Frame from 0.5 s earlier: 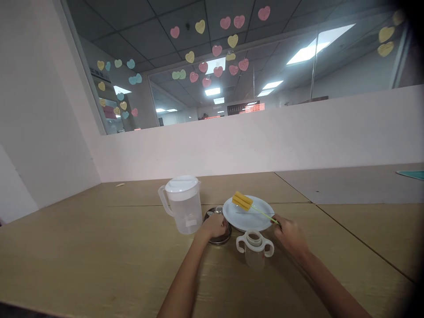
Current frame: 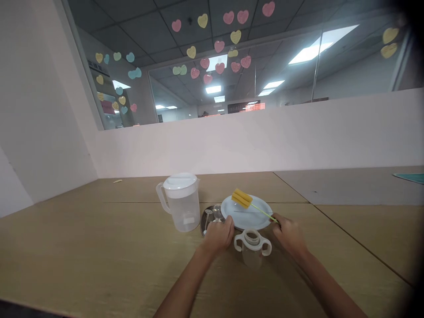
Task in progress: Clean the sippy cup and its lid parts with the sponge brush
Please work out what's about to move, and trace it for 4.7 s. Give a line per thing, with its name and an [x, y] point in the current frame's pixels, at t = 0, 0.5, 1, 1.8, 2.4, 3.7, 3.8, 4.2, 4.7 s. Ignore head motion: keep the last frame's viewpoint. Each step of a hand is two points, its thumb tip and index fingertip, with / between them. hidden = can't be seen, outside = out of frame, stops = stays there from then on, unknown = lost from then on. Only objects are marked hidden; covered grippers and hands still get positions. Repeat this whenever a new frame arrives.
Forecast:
yellow sponge brush with green handle: [254, 206] [257, 205] [257, 206] [267, 192] [261, 221] [274, 216] [274, 217] [269, 209] [269, 209]
clear sippy cup with white handles: [252, 248] [252, 248] [263, 250] [226, 219] [218, 215] [249, 242] [257, 250] [254, 246] [255, 250]
clear weighted straw with disc top: [206, 223] [206, 223] [206, 223] [206, 223] [206, 223] [206, 223] [206, 223] [206, 223] [209, 215]
left hand: [231, 223]/[229, 223] [236, 230]/[235, 232] [268, 262]/[258, 234] [236, 225]/[222, 209] [220, 217]/[223, 206] [259, 255]/[248, 230] [267, 268]/[257, 236] [244, 236]/[242, 224] [220, 222]/[216, 219]
right hand: [280, 225]/[271, 221] [281, 225]/[271, 220] [279, 225]/[271, 220] [281, 213]/[278, 213] [282, 222]/[287, 231] [283, 224]/[283, 231] [280, 224]/[282, 232] [273, 217]/[274, 230] [270, 219]/[275, 231]

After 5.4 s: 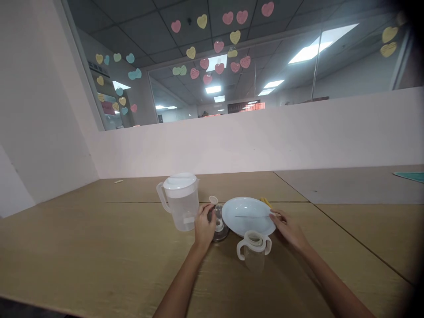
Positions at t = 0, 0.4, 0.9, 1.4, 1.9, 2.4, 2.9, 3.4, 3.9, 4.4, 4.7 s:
thin wire straw brush: [253, 216] [253, 218] [254, 219] [236, 209] [231, 203] [231, 202] [230, 207] [227, 211] hidden hidden hidden
clear weighted straw with disc top: [213, 203] [227, 222] [236, 224] [234, 225] [233, 224] [234, 225] [235, 224] [235, 224] [231, 223] [236, 220] [239, 218]
left hand: [213, 210]/[216, 206] [233, 223]/[231, 224] [238, 222]/[241, 220] [238, 225]/[241, 230] [237, 227]/[237, 226] [237, 227]/[237, 227] [238, 227]/[238, 227] [238, 226]/[241, 227] [238, 224]/[241, 224] [234, 219]/[238, 218] [240, 220]/[244, 222]
right hand: [272, 214]/[271, 212] [273, 216]/[273, 218] [270, 216]/[270, 219] [242, 205]/[243, 207] [233, 190]/[236, 200] [238, 191]/[247, 207] [241, 193]/[249, 211] [231, 199]/[239, 214] [226, 202]/[228, 214] [226, 205]/[220, 205] [232, 200]/[225, 199]

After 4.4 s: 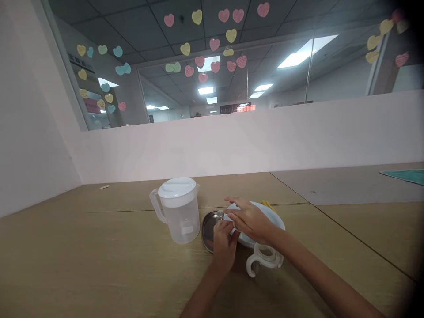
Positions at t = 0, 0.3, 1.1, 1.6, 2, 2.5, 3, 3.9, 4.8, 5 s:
thin wire straw brush: hidden hidden [259, 204] [259, 207] [259, 211] [263, 207] [254, 212] [252, 230] stops
clear weighted straw with disc top: [243, 229] [245, 227] [244, 231] [245, 230] [247, 230] [247, 228] [236, 225] [239, 212] [248, 232] [252, 201]
white lid ring with clear spout: [218, 233] [218, 233] [218, 233] [218, 233] [218, 233] [218, 233] hidden hidden [222, 230] [221, 223]
left hand: [240, 228]/[243, 227] [246, 229]/[250, 231] [245, 232]/[250, 230] [245, 230]/[251, 230] [245, 230]/[251, 231] [245, 230]/[250, 231] [237, 227]/[241, 228] [228, 226]/[232, 222] [218, 229]/[220, 230] [218, 225]/[219, 223]
right hand: [232, 213]/[224, 214] [240, 208]/[230, 206] [261, 185]/[250, 187] [264, 176]/[255, 182] [273, 172]/[261, 180] [287, 167]/[272, 176] [260, 187]/[261, 196] [242, 212]/[237, 215] [256, 225]/[248, 230] [256, 201]/[249, 200]

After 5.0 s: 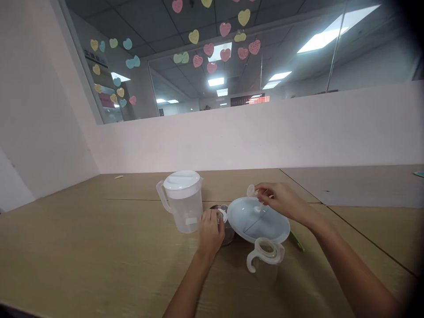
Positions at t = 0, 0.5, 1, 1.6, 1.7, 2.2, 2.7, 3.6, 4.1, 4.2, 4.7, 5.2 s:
clear weighted straw with disc top: [255, 196] [257, 218] [261, 217] [260, 227] [260, 237] [268, 249] [268, 249] [268, 249] [268, 249] [268, 249] [264, 247] hidden
white lid ring with clear spout: [223, 216] [224, 215] [225, 217] [226, 214] [225, 212] [238, 224] [229, 221] [238, 223] [254, 212] [263, 210] [275, 231] [263, 246]
left hand: [220, 218]/[221, 215] [225, 219]/[225, 216] [227, 219]/[227, 217] [226, 219]/[226, 213] [224, 220]/[224, 212] [230, 222]/[232, 221] [221, 215]/[223, 213] [240, 228]/[236, 224] [262, 253]/[242, 218] [278, 275]/[250, 222] [265, 263]/[257, 227] [268, 264]/[258, 227]
right hand: [259, 196]/[252, 195] [263, 219]/[262, 224] [259, 214]/[256, 215] [270, 235]/[250, 223] [272, 243]/[255, 230] [235, 235]/[228, 225] [229, 228]/[219, 204] [243, 226]/[230, 214] [252, 220]/[252, 218] [253, 216]/[261, 214] [268, 238]/[264, 237] [271, 242]/[259, 244]

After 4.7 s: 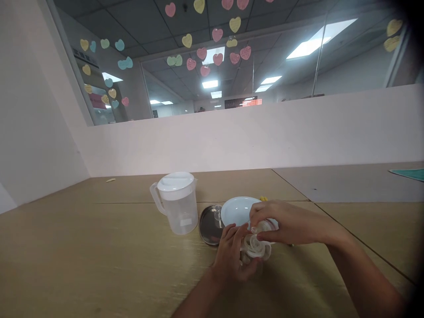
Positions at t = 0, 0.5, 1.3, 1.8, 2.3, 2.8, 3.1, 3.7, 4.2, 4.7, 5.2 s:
white lid ring with clear spout: [265, 228] [254, 244] [255, 244] [256, 245] [256, 247] [253, 243] stops
left hand: [258, 261]/[250, 226] [261, 261]/[251, 226] [260, 262]/[250, 226] [261, 262]/[253, 233] [262, 263]/[254, 233] [262, 265]/[251, 229] [258, 261]/[247, 224] [241, 241]/[234, 215] [222, 223]/[224, 209] [220, 221]/[220, 209] [214, 216]/[209, 202]
right hand: [259, 235]/[255, 235] [262, 240]/[251, 242] [254, 235]/[246, 233] [253, 233]/[258, 234] [254, 232]/[243, 229] [254, 243]/[245, 231] [255, 248]/[249, 230] [252, 247]/[254, 231] stops

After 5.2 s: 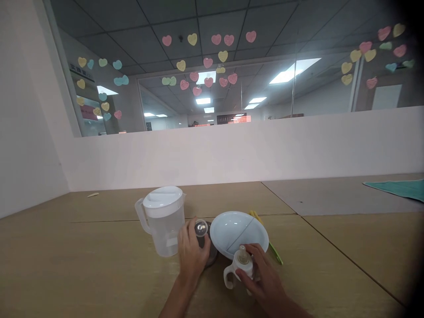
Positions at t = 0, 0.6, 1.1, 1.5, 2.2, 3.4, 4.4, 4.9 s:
clear sippy cup with white handles: [241, 274] [250, 283] [246, 277] [245, 274] [245, 274] hidden [251, 281] [255, 284]
white lid ring with clear spout: [243, 261] [252, 269] [248, 265] [246, 263] [246, 263] hidden [252, 270] [254, 272]
clear dome cap: [201, 230] [254, 277] [249, 269] [247, 267] [246, 267] hidden [253, 266] [258, 266]
left hand: [204, 235]/[198, 219] [247, 291]/[252, 277] [241, 281]/[249, 267] [242, 280]/[248, 263] [242, 280]/[246, 262] unknown
right hand: [241, 267]/[242, 249] [251, 279]/[251, 261] [251, 279]/[251, 251] [250, 276]/[249, 249] [248, 275]/[249, 248] [251, 273]/[253, 250] [247, 273]/[247, 249] [248, 275]/[243, 252]

